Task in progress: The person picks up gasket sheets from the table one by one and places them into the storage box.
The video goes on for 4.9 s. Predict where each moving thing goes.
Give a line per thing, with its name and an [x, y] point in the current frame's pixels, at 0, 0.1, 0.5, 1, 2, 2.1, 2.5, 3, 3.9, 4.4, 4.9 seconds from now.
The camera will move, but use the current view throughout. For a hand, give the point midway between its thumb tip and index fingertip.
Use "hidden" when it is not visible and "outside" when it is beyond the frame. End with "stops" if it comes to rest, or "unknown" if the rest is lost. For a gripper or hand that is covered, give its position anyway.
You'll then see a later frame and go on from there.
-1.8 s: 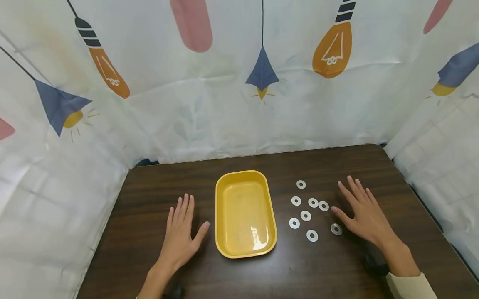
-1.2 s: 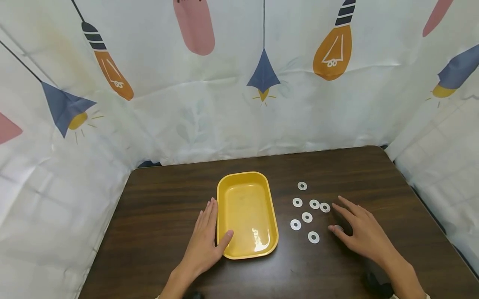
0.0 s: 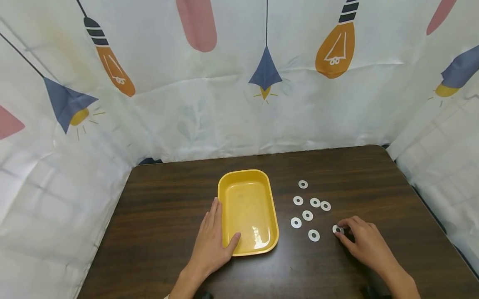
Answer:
silver ring gasket: [338, 229] [338, 230] [337, 229] [339, 228] [337, 228] [337, 228] [331, 226] [320, 219] [301, 213] [292, 209] [281, 206]
right hand: [332, 235] [332, 234] [334, 234] [335, 235] [334, 233] [333, 233] [326, 229] [314, 222] [293, 217] [286, 213] [274, 210]

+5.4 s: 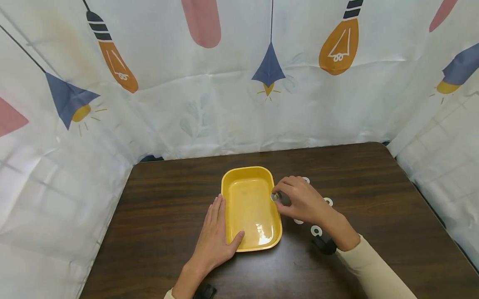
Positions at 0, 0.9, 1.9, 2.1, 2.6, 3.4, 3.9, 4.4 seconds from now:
silver ring gasket: [275, 197] [257, 195] [252, 202] stops
right hand: [268, 201] [250, 198] [259, 198] [269, 202] [292, 213] [309, 232] stops

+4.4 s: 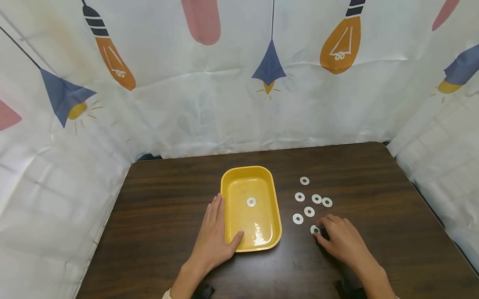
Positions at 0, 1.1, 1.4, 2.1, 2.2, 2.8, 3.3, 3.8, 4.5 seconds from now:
silver ring gasket: [315, 230] [315, 230] [314, 229] [312, 227] [312, 227] [310, 222] [308, 221] [305, 219] [294, 209]
right hand: [311, 234] [310, 235] [309, 234] [307, 231] [307, 231] [304, 226] [303, 224] [298, 222] [288, 212]

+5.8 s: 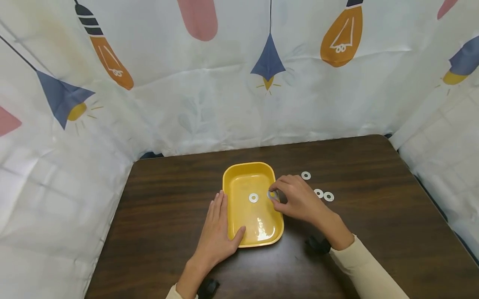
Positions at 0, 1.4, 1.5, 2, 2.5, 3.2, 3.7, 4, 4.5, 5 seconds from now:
silver ring gasket: [272, 195] [252, 195] [251, 195] [244, 197] [242, 206] stops
right hand: [265, 198] [246, 198] [244, 198] [236, 199] [249, 195] [280, 200] [290, 215] [291, 218] stops

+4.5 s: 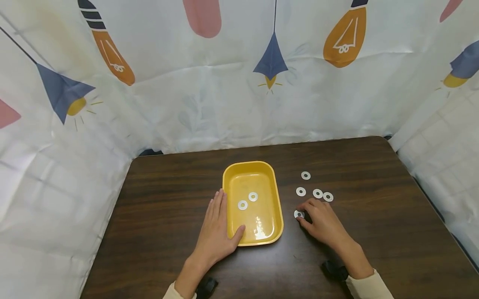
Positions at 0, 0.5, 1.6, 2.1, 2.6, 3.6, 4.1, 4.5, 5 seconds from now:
silver ring gasket: [299, 214] [299, 214] [301, 216] [301, 216] [299, 216] [296, 208] [290, 200] [283, 196] [279, 194]
right hand: [292, 217] [294, 217] [297, 221] [296, 219] [293, 219] [290, 211] [283, 203] [276, 199] [271, 198]

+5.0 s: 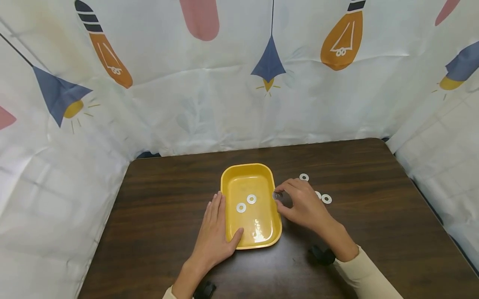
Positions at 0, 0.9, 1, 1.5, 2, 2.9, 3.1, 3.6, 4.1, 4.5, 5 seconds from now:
silver ring gasket: [278, 196] [267, 196] [266, 196] [261, 195] [255, 196] [252, 201] [250, 206] [251, 211] stops
right hand: [269, 200] [259, 200] [258, 199] [253, 199] [247, 199] [244, 205] [244, 205] [252, 201] [271, 193] [288, 195] [297, 204]

